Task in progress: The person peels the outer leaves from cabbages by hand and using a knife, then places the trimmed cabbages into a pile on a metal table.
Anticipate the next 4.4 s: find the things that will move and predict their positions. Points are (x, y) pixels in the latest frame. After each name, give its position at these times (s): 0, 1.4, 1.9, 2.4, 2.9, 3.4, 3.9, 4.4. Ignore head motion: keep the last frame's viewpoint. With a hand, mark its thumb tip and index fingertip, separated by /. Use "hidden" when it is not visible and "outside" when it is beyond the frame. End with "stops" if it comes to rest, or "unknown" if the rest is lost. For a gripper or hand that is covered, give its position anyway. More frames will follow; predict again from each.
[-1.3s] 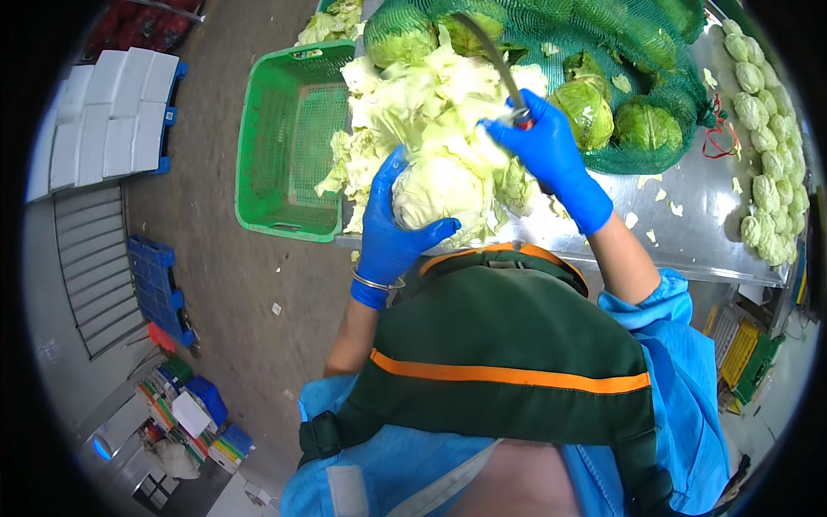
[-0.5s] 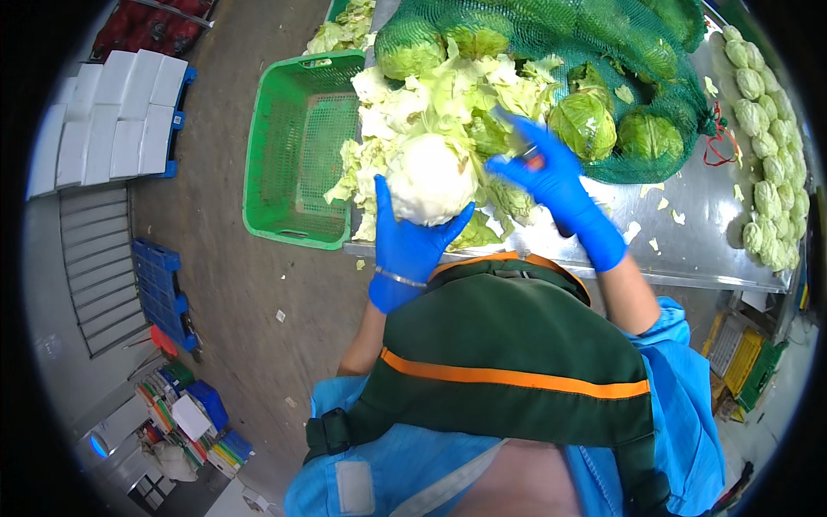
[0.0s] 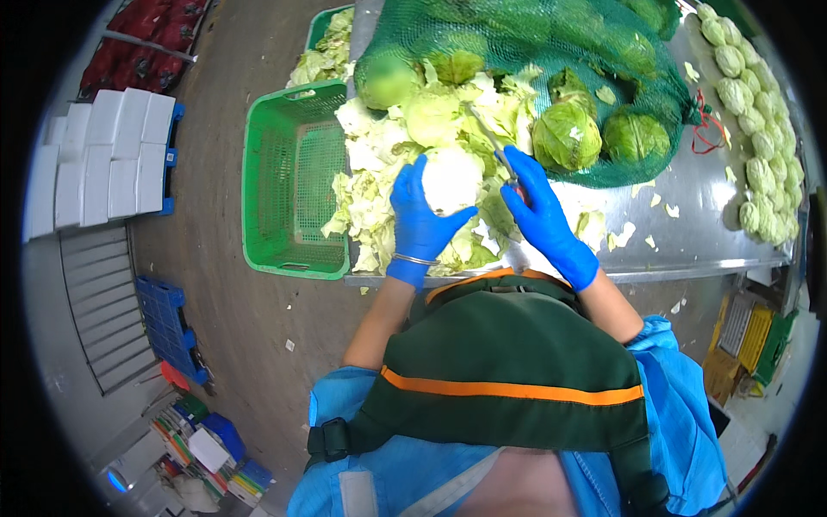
pale green cabbage: (448, 181) (434, 182) (421, 186) (485, 201) (487, 213) (485, 219) (471, 216) (477, 240)
curved knife with red handle: (500, 154) (484, 146) (521, 156) (527, 179) (531, 185) (508, 172) (508, 178) (510, 161)
left hand: (471, 207)/(419, 154) (457, 228)/(385, 165) (450, 231)/(366, 167) (473, 220)/(449, 171) (472, 219)/(445, 192) (399, 157)/(436, 147) (436, 212)/(460, 195) (476, 253)/(452, 200)
right hand: (502, 191)/(507, 152) (474, 187)/(469, 167) (508, 162)/(496, 160) (509, 198)/(504, 171) (513, 208)/(508, 181) (536, 186)/(493, 188) (497, 228)/(493, 183) (502, 192)/(497, 177)

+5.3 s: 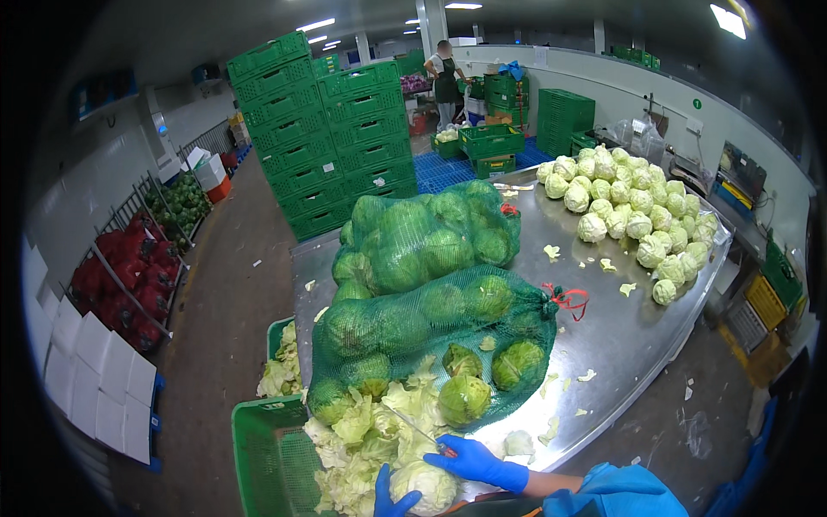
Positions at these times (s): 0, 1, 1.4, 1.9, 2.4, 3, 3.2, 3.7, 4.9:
curved knife with red handle: (428, 437) (425, 437) (428, 438) (431, 441) (434, 440) (436, 437) (435, 437) (436, 437) (439, 424)
right hand: (425, 460)/(434, 445) (419, 457)/(432, 446) (423, 461)/(437, 456) (423, 467)/(438, 462) (425, 466)/(442, 459) (427, 462)/(442, 457) (426, 463)/(440, 459) (427, 463)/(441, 456) (431, 452)/(440, 442)

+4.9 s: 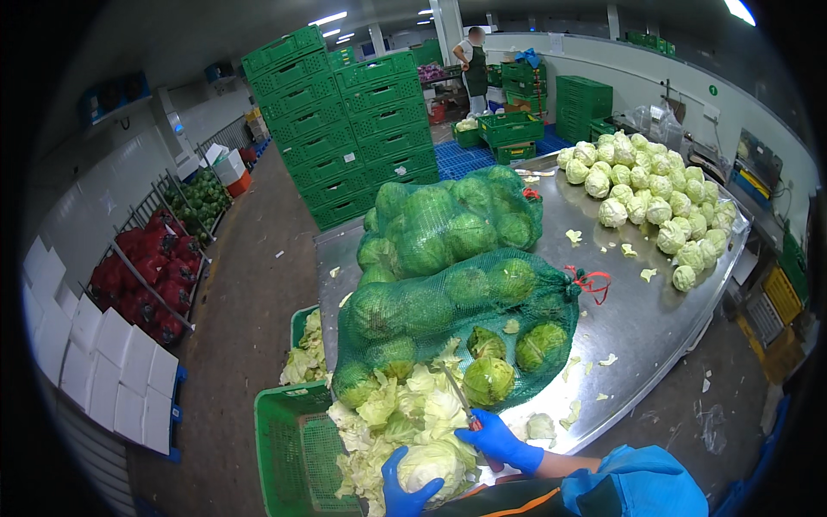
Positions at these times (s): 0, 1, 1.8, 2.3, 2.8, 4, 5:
pale green cabbage: (430, 469) (435, 470) (394, 460) (395, 441) (387, 436) (389, 460) (377, 467)
curved knife with red handle: (464, 405) (456, 407) (463, 422) (463, 384) (444, 374) (458, 365) (447, 361)
left hand: (445, 481)/(405, 452) (452, 490)/(412, 455) (395, 475)/(368, 447) (380, 457)/(364, 425) (384, 452)/(349, 422) (383, 483)/(348, 421) (349, 484)/(334, 425)
right hand: (455, 432)/(464, 423) (447, 434)/(449, 423) (447, 442)/(441, 411) (444, 429)/(434, 403) (435, 409)/(435, 397) (444, 379)/(437, 356) (442, 389)/(434, 376)

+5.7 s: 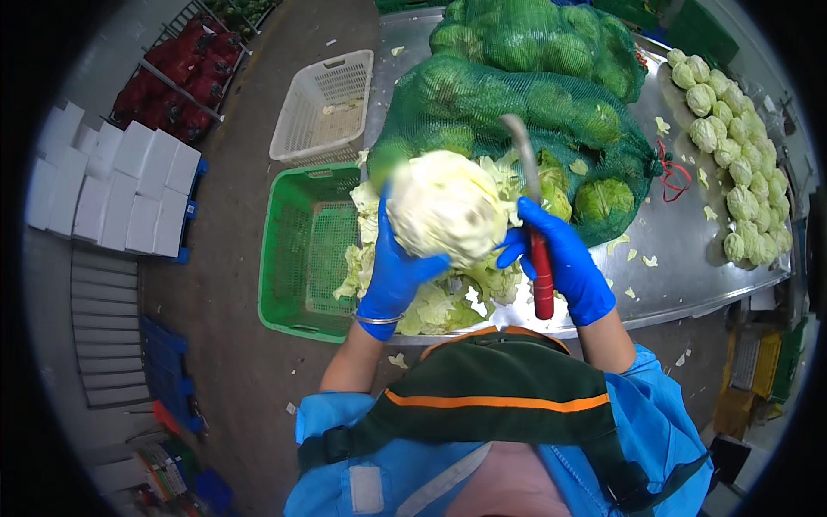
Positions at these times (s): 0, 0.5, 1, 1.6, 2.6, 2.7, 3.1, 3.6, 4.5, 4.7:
pale green cabbage: (446, 209) (440, 209) (435, 200) (444, 203) (463, 263) (462, 264) (462, 270) (433, 239) (444, 239) (440, 245)
curved knife with red handle: (534, 207) (531, 194) (609, 196) (530, 196) (481, 257) (482, 263) (487, 236) (505, 234) (504, 222) (514, 204)
left hand: (446, 254)/(406, 179) (428, 252)/(408, 196) (377, 220)/(434, 187) (441, 256)/(403, 194) (476, 279)/(444, 237) (475, 279)/(443, 238) (471, 293)/(443, 248) (447, 280)/(388, 212) (468, 265)/(397, 219) (466, 273)/(396, 218)
right hand: (525, 198)/(498, 217) (491, 238)/(497, 186) (572, 186)/(569, 177) (507, 225)/(501, 197) (508, 289)/(495, 265) (507, 291)/(496, 267) (487, 247)/(492, 231) (485, 241)/(489, 215) (492, 246)/(493, 222) (504, 231)/(501, 210)

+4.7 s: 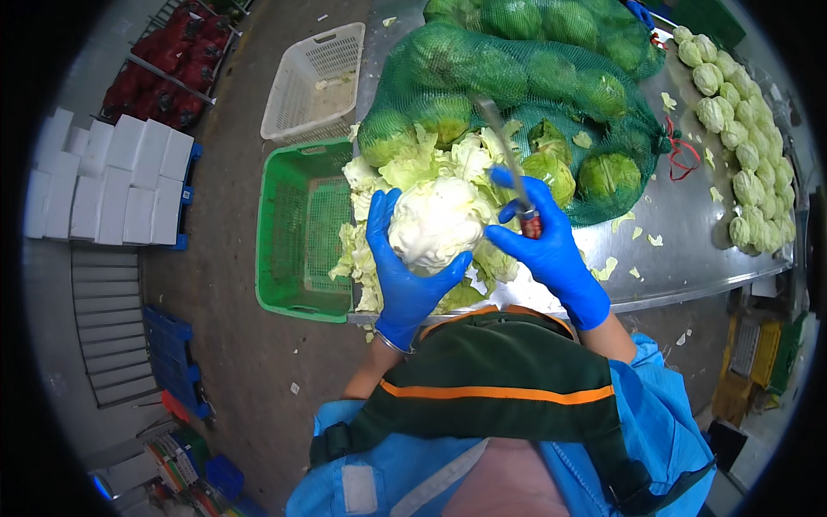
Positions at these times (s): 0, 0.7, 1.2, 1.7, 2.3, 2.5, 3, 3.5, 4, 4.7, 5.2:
pale green cabbage: (435, 226) (440, 245) (433, 229) (412, 253) (413, 232) (433, 201) (411, 211) (443, 237) (455, 255) (455, 260) (429, 234)
curved knife with red handle: (516, 181) (459, 249) (451, 215) (490, 188) (536, 179) (502, 173) (503, 185) (537, 209) (474, 252) (473, 233) (485, 205)
left hand: (465, 256)/(386, 199) (454, 264)/(422, 221) (448, 243)/(412, 210) (431, 284)/(379, 234) (410, 262)/(364, 202) (440, 255)/(358, 178) (451, 249)/(356, 196) (463, 270)/(407, 207) (469, 273)/(438, 229) (463, 281)/(433, 232) (456, 277)/(379, 200)
right hand: (504, 211)/(501, 188) (490, 277)/(475, 252) (463, 231)/(460, 212) (486, 201)/(488, 202) (514, 197)/(512, 187) (484, 194)/(478, 194) (485, 214)/(492, 178) (519, 227)/(532, 188) (501, 275)/(487, 252) (478, 233)/(480, 224) (467, 251)/(468, 199)

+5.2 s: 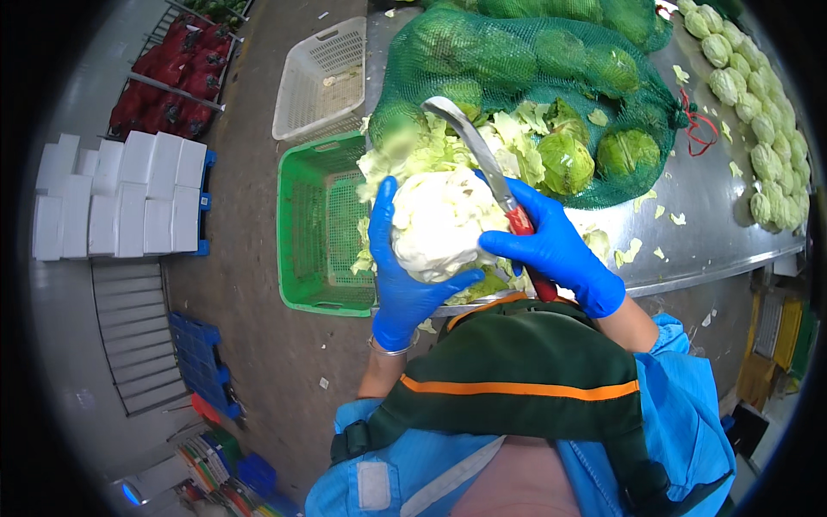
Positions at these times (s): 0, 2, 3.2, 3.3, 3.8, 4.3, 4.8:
pale green cabbage: (445, 225) (394, 192) (429, 205) (429, 207) (385, 191) (419, 198) (441, 210)
curved knife with red handle: (500, 191) (537, 146) (518, 200) (540, 146) (462, 166) (506, 133) (458, 199)
left hand: (475, 267)/(390, 194) (385, 233)/(359, 192) (474, 247)/(380, 171) (461, 251)/(382, 178) (337, 217)/(374, 168) (440, 231)/(372, 177) (476, 227)/(405, 177)
right hand: (484, 240)/(483, 186) (515, 168)/(511, 155) (478, 215)/(472, 167) (495, 201)/(492, 174) (445, 233)/(448, 141) (514, 172)/(511, 130) (509, 229)/(478, 199)

